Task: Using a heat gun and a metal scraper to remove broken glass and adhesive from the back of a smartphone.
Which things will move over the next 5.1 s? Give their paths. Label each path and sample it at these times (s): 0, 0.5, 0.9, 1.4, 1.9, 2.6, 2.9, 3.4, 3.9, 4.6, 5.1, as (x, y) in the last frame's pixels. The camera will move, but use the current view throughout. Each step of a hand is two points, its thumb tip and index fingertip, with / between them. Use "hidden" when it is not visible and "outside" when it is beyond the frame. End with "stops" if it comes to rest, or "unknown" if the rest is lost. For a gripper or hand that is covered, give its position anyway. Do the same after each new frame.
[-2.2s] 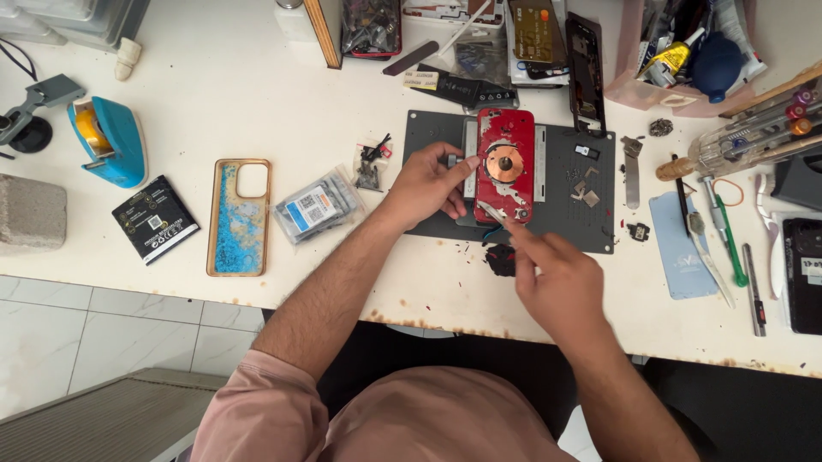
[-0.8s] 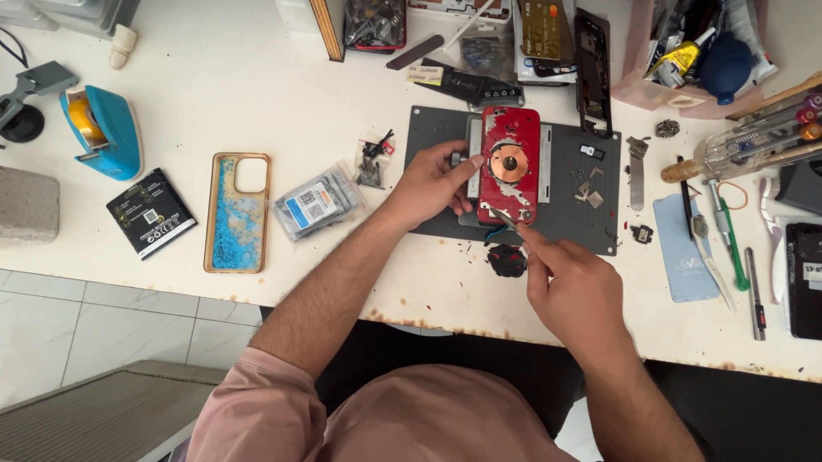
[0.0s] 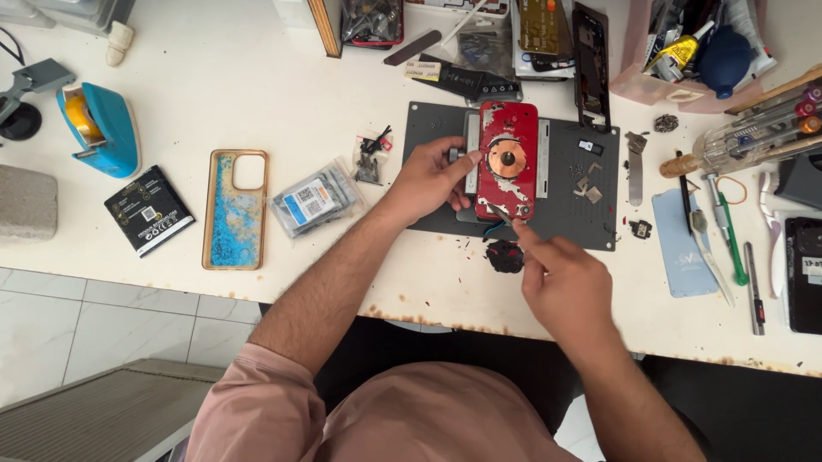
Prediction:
metal scalpel scraper: (509, 221) (507, 221) (504, 220) (498, 217) (496, 216) (494, 217) (494, 216) (495, 215) (506, 216) (520, 204) (545, 213)
right hand: (536, 250)/(516, 230) (537, 251)/(512, 228) (526, 249)/(510, 225) (522, 256)/(504, 222) (521, 255)/(504, 220) (517, 257)/(503, 219) (516, 253)/(502, 221) (517, 254)/(503, 220) (524, 243)/(509, 219) (532, 232)/(526, 215) (533, 223)/(548, 214)

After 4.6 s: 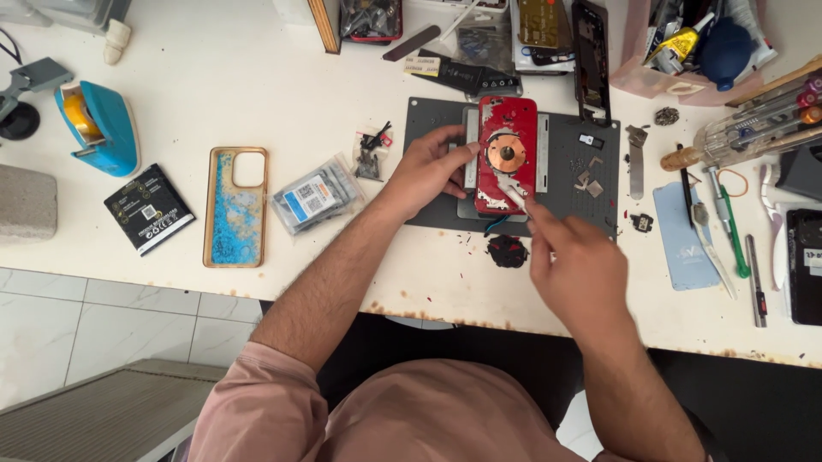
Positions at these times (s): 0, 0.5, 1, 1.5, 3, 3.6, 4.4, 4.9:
metal scalpel scraper: (524, 199) (549, 207) (560, 163) (565, 113) (596, 195) (590, 201) (575, 195) (576, 188)
left hand: (475, 144)/(469, 135) (476, 139)/(467, 133) (478, 145)/(472, 135) (471, 145)/(476, 153) (469, 239)/(479, 222) (515, 190)/(516, 212) (517, 195)/(514, 206) (512, 193)/(502, 190)
right hand: (536, 226)/(530, 209) (537, 217)/(551, 209) (542, 174)/(548, 200) (548, 136)/(551, 143) (605, 208)/(604, 192) (598, 209)/(592, 196) (595, 219)/(578, 198) (607, 215)/(584, 186)

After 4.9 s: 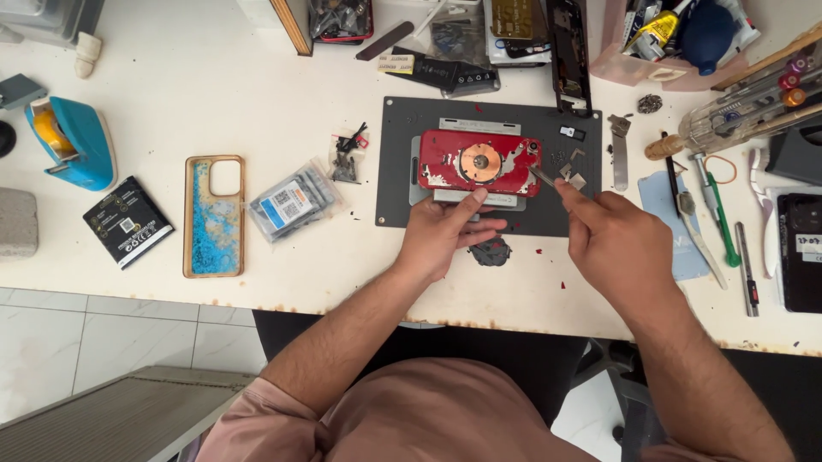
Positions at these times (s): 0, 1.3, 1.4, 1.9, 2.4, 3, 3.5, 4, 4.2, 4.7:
metal scalpel scraper: (552, 185) (552, 186) (553, 184) (551, 184) (551, 187) (555, 185) (560, 184) (571, 185) (568, 188) (556, 180)
right hand: (585, 211)/(561, 182) (583, 215)/(559, 196) (600, 218)/(562, 186) (584, 212)/(562, 190) (574, 215)/(556, 193) (578, 208)/(562, 190) (577, 199)/(564, 184) (591, 196)/(572, 180) (591, 199)/(567, 181) (597, 203)/(562, 178)

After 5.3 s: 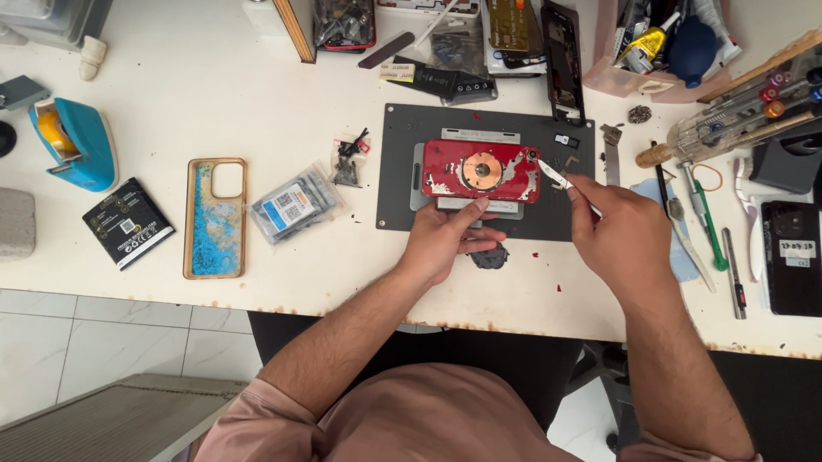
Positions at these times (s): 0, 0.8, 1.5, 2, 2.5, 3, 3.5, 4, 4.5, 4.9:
metal scalpel scraper: (569, 187) (565, 186) (584, 204) (568, 187) (609, 210) (619, 253) (618, 285) stops
white toothbrush: (687, 245) (687, 245) (687, 245) (687, 245) (687, 245) (687, 245) (689, 224) (568, 199) (532, 227) (529, 225)
left hand: (486, 201)/(484, 194) (488, 198)/(478, 202) (485, 197)/(477, 202) (486, 194)/(482, 201) (454, 246)/(455, 227) (396, 195)/(391, 213) (387, 173)/(385, 163) stops
right hand: (580, 193)/(569, 177) (572, 192)/(565, 181) (568, 211)/(563, 219) (582, 199)/(579, 190) (608, 224)/(609, 219) (646, 252)/(639, 244) (698, 240)/(704, 237) (580, 200)/(578, 182) (554, 232)/(549, 217) (554, 232)/(545, 214)

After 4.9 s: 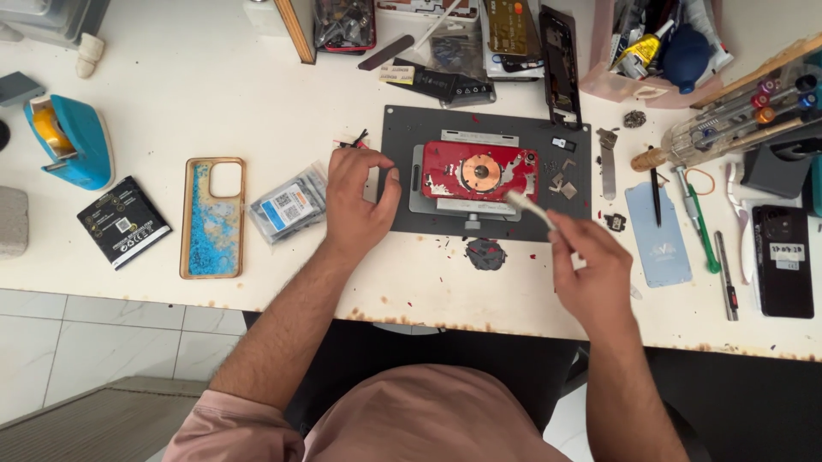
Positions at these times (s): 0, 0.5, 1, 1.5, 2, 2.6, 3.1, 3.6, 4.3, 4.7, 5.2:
white toothbrush: (546, 219) (539, 231) (524, 222) (517, 202) (492, 207) (510, 189) (513, 202) (477, 217) (470, 176) (500, 177) (475, 182)
right hand: (555, 233)/(546, 214) (554, 246)/(547, 226) (538, 240)/(531, 220) (540, 221)/(530, 202) (521, 226)/(510, 209) (535, 206)/(524, 188) (536, 221)/(525, 203) (504, 227)/(489, 215) (496, 187)/(483, 175) (527, 195)/(513, 177) (504, 198)/(488, 183)

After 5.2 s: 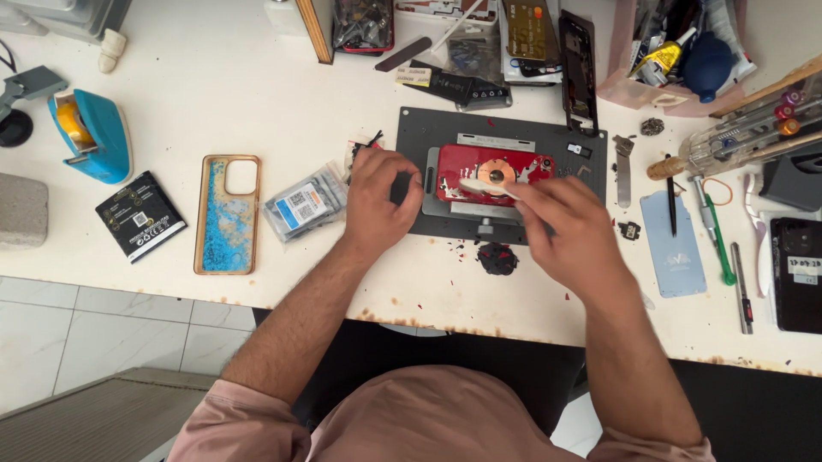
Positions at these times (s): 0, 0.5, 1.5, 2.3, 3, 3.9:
white toothbrush: (505, 191) (506, 200) (543, 210) (559, 212) (516, 243) (668, 242)
right hand: (520, 204)/(504, 188) (521, 212)/(509, 197) (557, 225)/(546, 205) (567, 231)/(560, 210) (523, 257)/(516, 240) (666, 252)/(672, 238)

